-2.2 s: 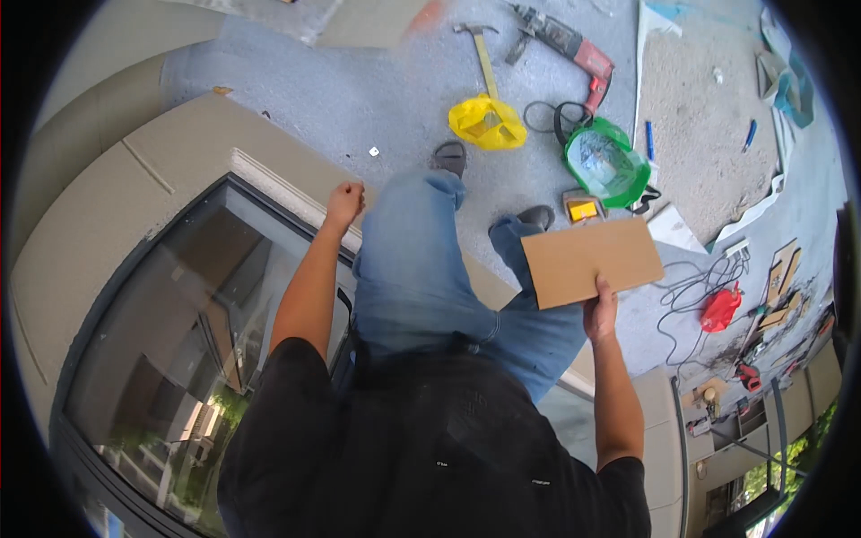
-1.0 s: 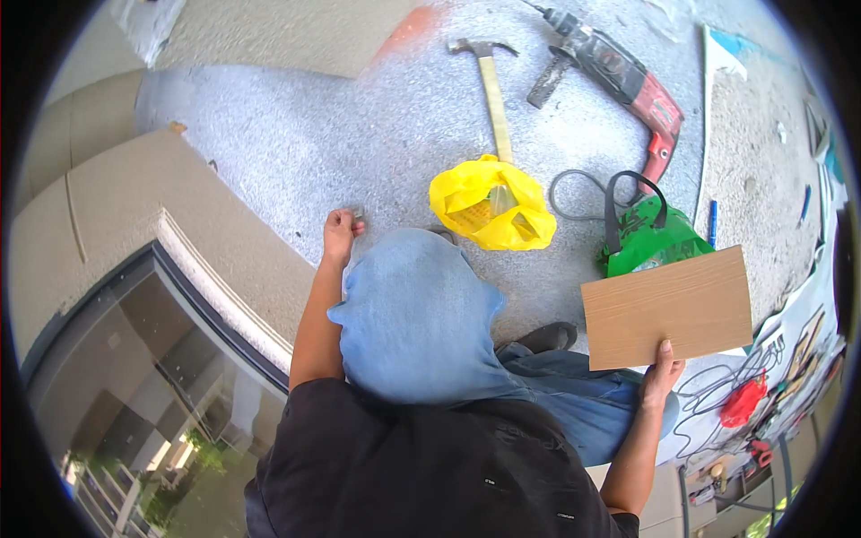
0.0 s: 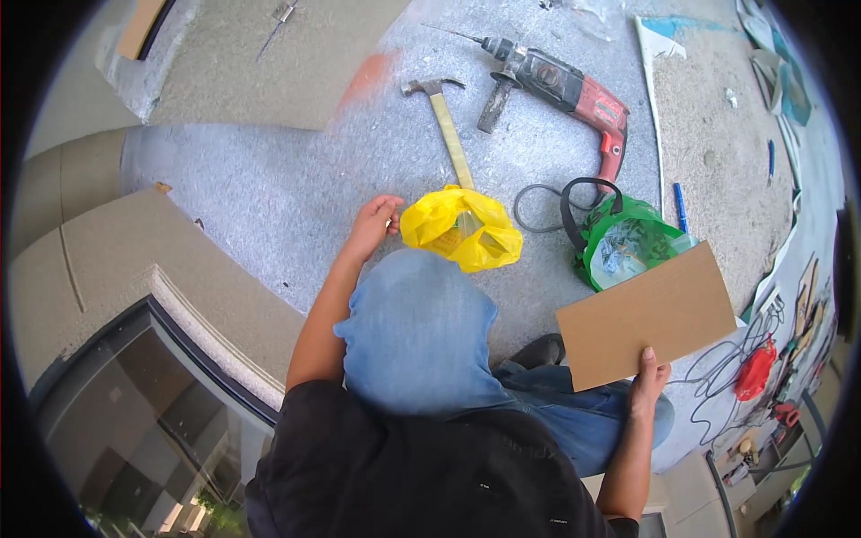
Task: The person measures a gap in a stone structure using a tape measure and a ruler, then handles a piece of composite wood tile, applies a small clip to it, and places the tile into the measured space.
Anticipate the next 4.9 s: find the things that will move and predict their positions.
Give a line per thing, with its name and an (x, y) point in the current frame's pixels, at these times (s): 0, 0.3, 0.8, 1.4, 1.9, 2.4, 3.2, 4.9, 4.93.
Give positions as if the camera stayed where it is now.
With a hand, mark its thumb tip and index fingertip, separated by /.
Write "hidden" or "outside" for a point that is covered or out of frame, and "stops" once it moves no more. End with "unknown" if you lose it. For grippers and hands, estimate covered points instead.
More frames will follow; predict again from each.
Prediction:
short tan composite wood tile: (644, 317) (646, 323) (645, 315) (546, 264) (461, 206) (440, 198) (375, 199) (325, 225) (324, 228)
yellow plastic bag: (461, 227) (481, 229) (489, 215) (451, 212) hidden hidden (427, 255) hidden hidden
claw hammer with pale handle: (445, 126) (445, 126) (449, 118) (409, 139) (418, 124) (434, 100) hidden hidden hidden
blue marker pen: (679, 207) (679, 207) (679, 207) (679, 207) (679, 207) (679, 207) (696, 198) (679, 296) (679, 297)
left hand: (394, 207)/(401, 204) (447, 210)/(447, 199) (482, 172)/(450, 149) (424, 190)/(423, 184) (429, 211)/(442, 199) (409, 220)/(425, 190) (360, 225)/(375, 206) (366, 236)/(387, 225) (365, 238)/(386, 227)
right hand: (650, 350)/(644, 346) (648, 352)/(641, 356) (641, 351)/(635, 352) (543, 308)/(538, 293) (477, 230)/(472, 228) (671, 161)/(670, 160) (695, 222)/(702, 218) (671, 313)/(677, 314) (671, 313)/(676, 314)

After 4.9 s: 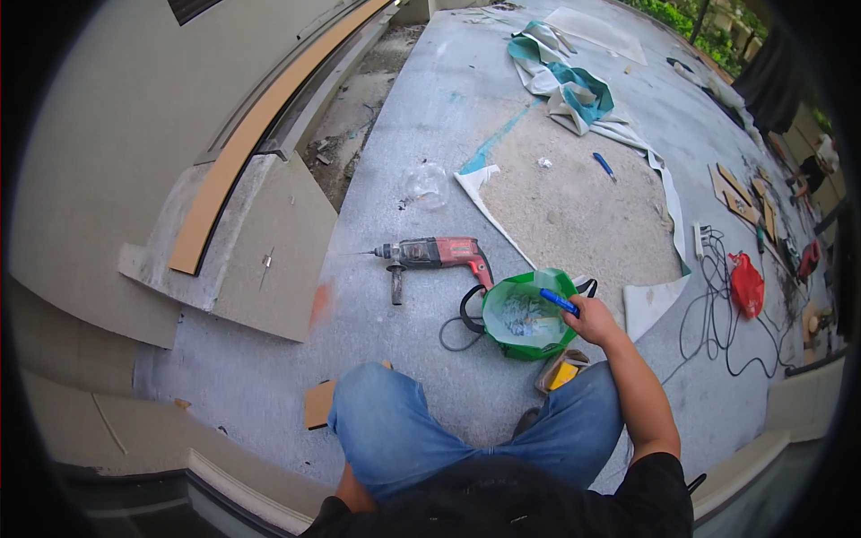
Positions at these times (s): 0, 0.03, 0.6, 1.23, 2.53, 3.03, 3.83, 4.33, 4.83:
short tan composite wood tile: (321, 401) (322, 403) (321, 397) (320, 402) (312, 400) (222, 458) (280, 231) (386, 39) outside
yellow plastic bag: hidden hidden hidden hidden hidden (269, 491) (311, 264) (411, 46) outside
blue marker pen: (561, 303) (561, 303) (565, 297) (567, 298) (592, 264) (694, 348) (687, 130) (592, 39) outside
left hand: (351, 399)/(365, 392) (352, 401)/(365, 393) (355, 402)/(368, 395) (354, 415)/(368, 408) (310, 415)/(326, 410) (205, 464)/(236, 456) (254, 235)/(294, 226) (369, 35)/(391, 45) outside
right hand: (565, 316)/(573, 314) (565, 316)/(573, 314) (567, 310)/(577, 308) (567, 309)/(574, 308) (578, 276)/(580, 283) (693, 361)/(703, 367) (684, 134)/(694, 154) (598, 38)/(600, 48) outside/(559, 4)

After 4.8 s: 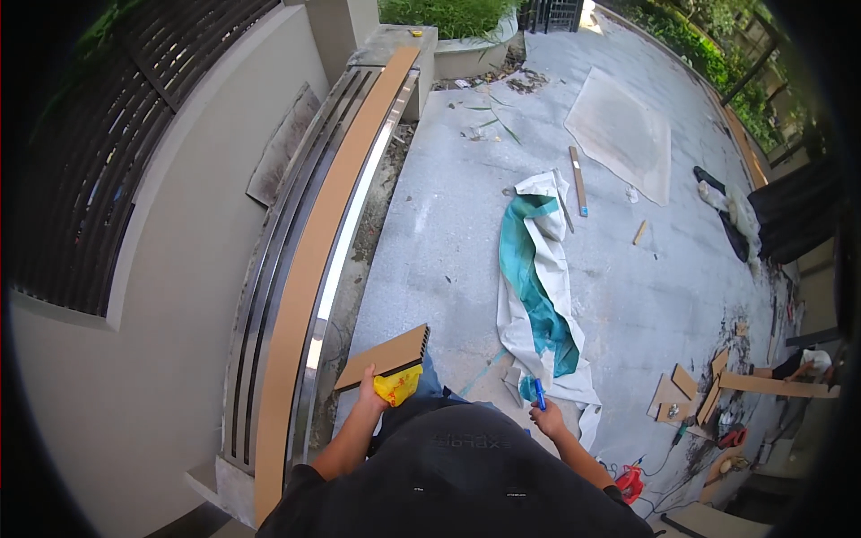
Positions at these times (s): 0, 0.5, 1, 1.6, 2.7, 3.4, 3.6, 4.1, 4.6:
short tan composite wood tile: (383, 356) (440, 156) (444, 83) (443, 66) (445, 113) stops
yellow plastic bag: (398, 385) (454, 163) (460, 77) (459, 60) (460, 104) stops
blue marker pen: (541, 394) (541, 254) (536, 132) (524, 46) (390, 42) (404, 41) stops
left hand: (368, 365)/(387, 361) (427, 188)/(442, 191) (439, 112)/(451, 114) (446, 91)/(452, 94) (448, 129)/(447, 135) (447, 123)/(447, 134) (447, 123)/(448, 134) (448, 150)/(450, 151) (440, 129)/(439, 129)
right hand: (530, 410)/(531, 407) (538, 263)/(538, 265) (537, 132)/(538, 137) (527, 51)/(526, 53) (394, 44)/(390, 43) (406, 44)/(404, 43) stops

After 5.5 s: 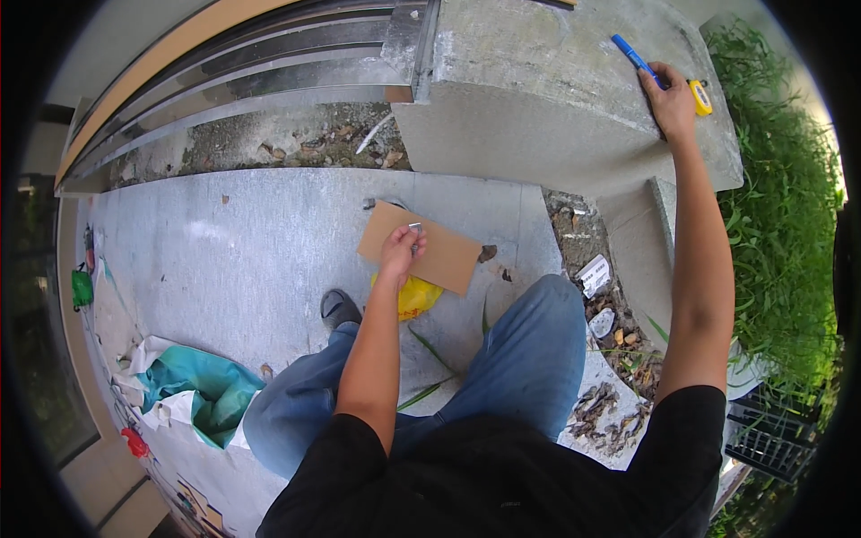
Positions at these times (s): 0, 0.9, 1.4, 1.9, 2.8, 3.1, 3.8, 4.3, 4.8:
short tan composite wood tile: (422, 249) (422, 249) (422, 249) (422, 249) (433, 231) (440, 244) (503, 114) (517, 127) (527, 135)
small metal clip: (414, 229) (391, 244) (389, 224) (357, 270) (375, 226) (393, 237) (434, 198) hidden hidden
left hand: (416, 229)/(419, 227) (393, 245)/(394, 238) (386, 225)/(391, 221) (345, 258)/(347, 250) (390, 219)/(388, 221) (416, 233)/(408, 219) (443, 188)/(446, 183) (445, 172)/(448, 169) (450, 153)/(455, 146)
right hand: (643, 70)/(652, 68) (647, 69)/(656, 65) (647, 66)/(656, 61) (653, 67)/(657, 64) (510, 221)/(510, 197) (469, 241)/(470, 216) (530, 103)/(508, 54) (533, 111)/(508, 63) (540, 117)/(524, 68)

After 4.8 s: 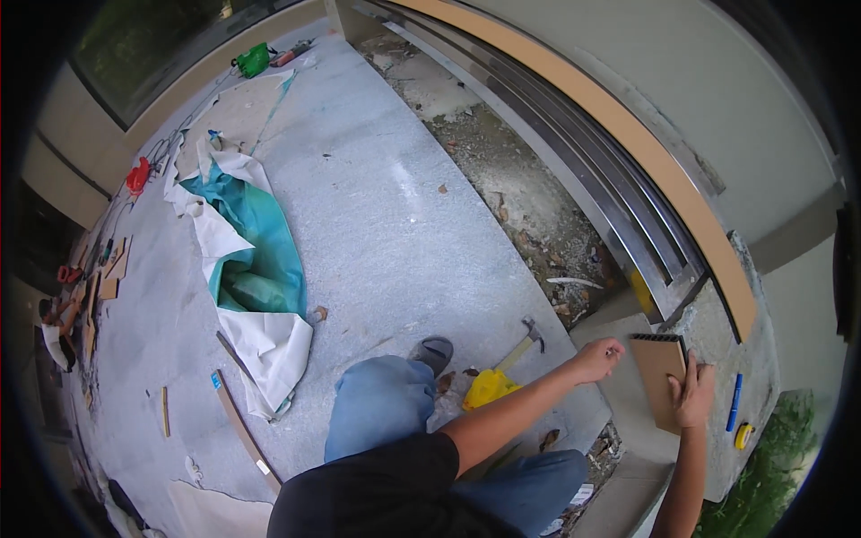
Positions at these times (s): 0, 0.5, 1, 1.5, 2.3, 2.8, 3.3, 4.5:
short tan composite wood tile: (661, 379) (655, 363) (653, 360) (649, 356) (656, 370) (656, 368) (653, 368) (648, 366)
small metal clip: hidden hidden (603, 357) hidden hidden (622, 378) (622, 374) (617, 372)
left hand: (616, 351)/(619, 348) (596, 346)/(600, 343) (618, 363)/(616, 356) (646, 353)/(637, 361) (642, 357)/(636, 367) (639, 350)/(637, 365) (636, 345)/(636, 360) (633, 341)/(633, 360)
right hand: (672, 375)/(691, 346) (667, 370)/(684, 342) (666, 368)/(682, 340) (664, 365)/(681, 339) (661, 358)/(681, 335) (660, 353)/(679, 332) (658, 353)/(681, 334) (658, 352)/(681, 341)

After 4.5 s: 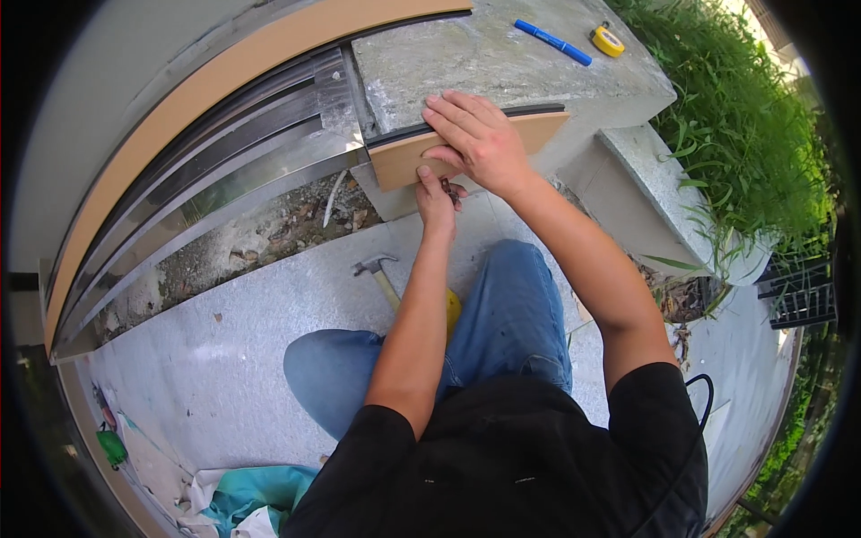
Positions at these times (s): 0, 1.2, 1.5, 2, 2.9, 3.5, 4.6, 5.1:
short tan composite wood tile: (460, 148) (463, 144) (460, 145) (457, 144) (452, 145) (457, 142) (581, 221) (598, 349)
small metal clip: (451, 191) (454, 189) (452, 191) (451, 189) (457, 188) (456, 189) hidden (493, 199)
left hand: (417, 162)/(447, 162) (418, 163)/(452, 162) (415, 163)/(446, 161) (413, 161)/(442, 156) (432, 151)/(454, 155) (432, 152)/(449, 154) (547, 219)/(539, 219) (495, 207)/(498, 202)
right hand: (432, 150)/(430, 112) (435, 152)/(430, 113) (434, 150)/(429, 111) (433, 148)/(425, 111) (432, 152)/(430, 108) (432, 149)/(431, 110) (593, 198)/(615, 174) (601, 318)/(611, 314)

